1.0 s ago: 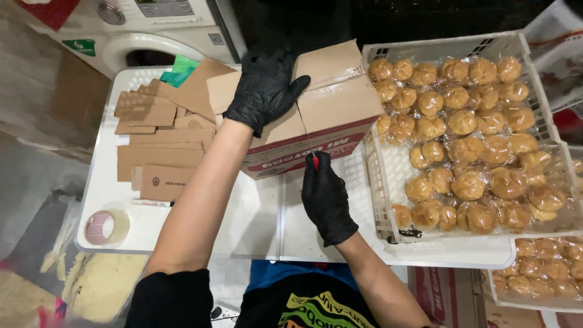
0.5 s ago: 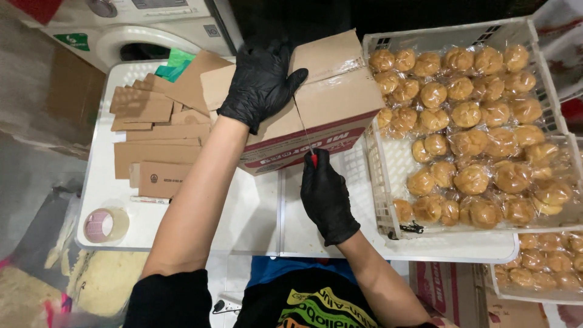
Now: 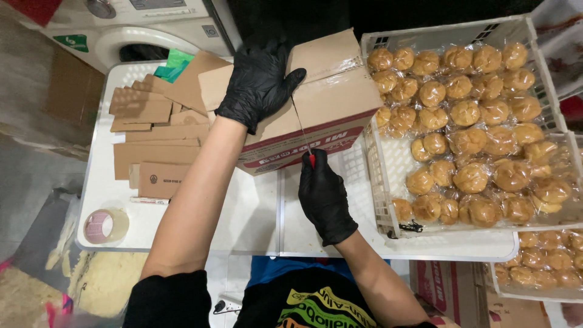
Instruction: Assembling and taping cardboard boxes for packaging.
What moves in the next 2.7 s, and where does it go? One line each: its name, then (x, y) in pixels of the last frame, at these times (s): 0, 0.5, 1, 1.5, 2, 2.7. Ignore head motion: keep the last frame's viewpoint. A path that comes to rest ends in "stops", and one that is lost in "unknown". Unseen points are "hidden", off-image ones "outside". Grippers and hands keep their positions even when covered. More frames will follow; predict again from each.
red-handled knife: (312, 159) (312, 158) (307, 149) (304, 145) (308, 160) (303, 155)

